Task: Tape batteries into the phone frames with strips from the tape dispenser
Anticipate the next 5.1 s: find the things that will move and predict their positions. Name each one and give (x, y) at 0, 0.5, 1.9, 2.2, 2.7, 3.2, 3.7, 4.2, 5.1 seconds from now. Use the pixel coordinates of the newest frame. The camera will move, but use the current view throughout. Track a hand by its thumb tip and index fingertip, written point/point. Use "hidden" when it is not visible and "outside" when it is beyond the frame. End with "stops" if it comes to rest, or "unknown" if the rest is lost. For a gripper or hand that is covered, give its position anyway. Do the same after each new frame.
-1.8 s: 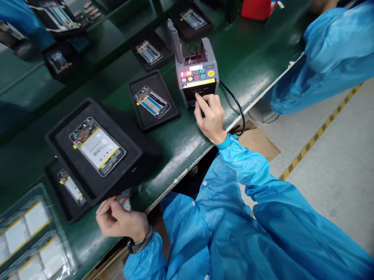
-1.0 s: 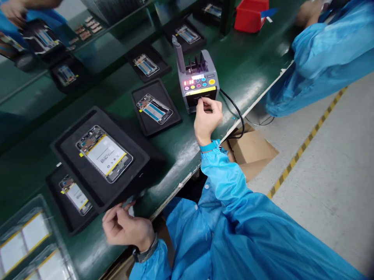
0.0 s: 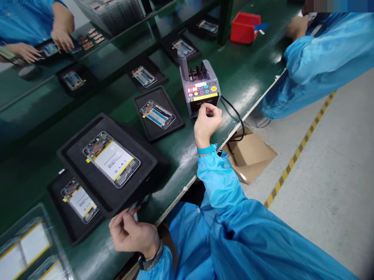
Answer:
left hand: (128, 213)/(127, 215) (129, 213)/(128, 214) (128, 212)/(127, 214) (128, 212)/(127, 214) (119, 221)/(120, 221) (92, 236)/(95, 233) (105, 226)/(104, 228) (108, 223)/(106, 226) (108, 224)/(107, 227)

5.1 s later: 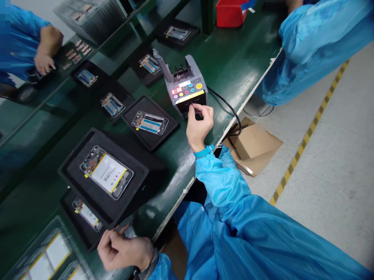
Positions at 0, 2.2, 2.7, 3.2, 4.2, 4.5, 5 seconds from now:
black tray holding a phone with battery: (105, 174) (105, 174) (105, 174) (105, 174) (117, 183) (117, 177) (97, 180)
black tray holding a phone frame: (112, 105) (112, 105) (58, 106) (49, 93) (134, 119) (139, 123) (141, 124)
right hand: (194, 107)/(192, 106) (189, 151)/(190, 153) (186, 147)/(186, 151) (162, 125)/(166, 121) (160, 117)/(167, 110) (165, 126)/(170, 119) (150, 198)/(129, 152)

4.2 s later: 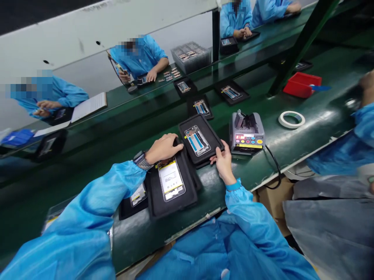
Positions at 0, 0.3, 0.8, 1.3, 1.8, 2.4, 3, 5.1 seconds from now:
black tray holding a phone frame: (199, 140) (202, 144) (201, 144) (201, 144) (201, 144) (201, 144) (205, 148) (206, 149)
left hand: (183, 145)/(179, 140) (170, 136)/(165, 134) unknown
right hand: (216, 146)/(220, 140) (219, 155)/(222, 150) (188, 206)/(192, 165) (191, 196)/(193, 167) (198, 191)/(201, 166) (216, 181)/(210, 180) (222, 174)/(229, 163) (223, 181)/(219, 179)

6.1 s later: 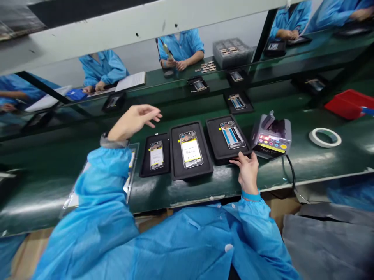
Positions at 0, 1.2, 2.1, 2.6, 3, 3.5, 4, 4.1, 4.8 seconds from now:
black tray holding a phone with battery: (191, 150) (172, 148) (153, 157) stops
left hand: (162, 112)/(163, 115) (153, 161)/(150, 151) (113, 180)/(112, 181) (105, 189)/(101, 190) unknown
right hand: (239, 151)/(245, 149) (189, 174)/(188, 161) (174, 183)/(175, 181) (210, 143)/(214, 141) (215, 148)/(219, 144) (218, 146)/(219, 145) (205, 142)/(206, 143) (203, 144)/(206, 142) (196, 140)/(197, 138)

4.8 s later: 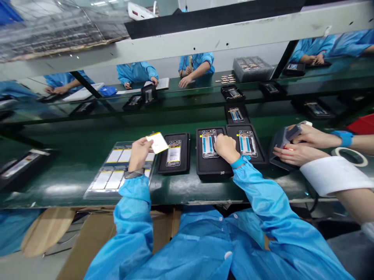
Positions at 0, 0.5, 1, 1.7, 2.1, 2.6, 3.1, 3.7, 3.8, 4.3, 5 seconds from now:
phone frame with blue strips: (209, 144) (212, 140) (214, 147) (221, 156) (220, 156) (220, 157) (221, 160) stops
white battery with yellow edges: (157, 142) (207, 143) (213, 150) (220, 160) (220, 161) (221, 163) (221, 165) stops
left hand: (155, 142)/(155, 141) (206, 138)/(200, 138) (210, 145)/(207, 140) (219, 156)/(216, 156) (219, 157)/(216, 156) (218, 158)/(216, 156) (221, 150)/(220, 150) (223, 152)/(220, 152) (223, 152)/(221, 151) (224, 152)/(221, 151) (223, 154)/(220, 154)
right hand: (219, 142)/(219, 141) (217, 142)/(218, 141) (220, 150)/(221, 147) (225, 143)/(225, 146) (224, 145)/(224, 144) (226, 148)/(224, 143) (223, 153)/(223, 145) (225, 153)/(225, 145) (225, 153)/(225, 145) (225, 154)/(225, 148) (225, 155)/(226, 153)

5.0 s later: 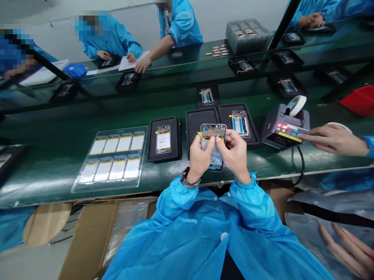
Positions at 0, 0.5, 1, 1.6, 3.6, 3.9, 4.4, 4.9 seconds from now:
black foam tray: (202, 129) (202, 129) (202, 129) (202, 133) (164, 136) stops
phone frame with blue strips: (213, 146) (167, 136) (208, 131) (204, 131) (165, 133) stops
white battery with yellow edges: (213, 152) (169, 139) (209, 134) (203, 134) (165, 138) stops
white battery with yellow edges: hidden hidden hidden hidden (115, 135) (166, 136) (194, 134) (200, 132)
left hand: (215, 137)/(212, 138) (172, 133)/(168, 132) (210, 127)/(206, 129) (190, 141)/(187, 133) (120, 130)/(114, 133) (162, 135)/(160, 131) (192, 132)/(189, 129) (199, 130)/(195, 124)
right hand: (217, 138)/(218, 136) (223, 134)/(225, 133) (222, 138)/(224, 138) (222, 139)/(221, 136) (224, 138)/(223, 138) (222, 138)/(222, 136) (209, 131)/(208, 132) (210, 130)/(208, 130)

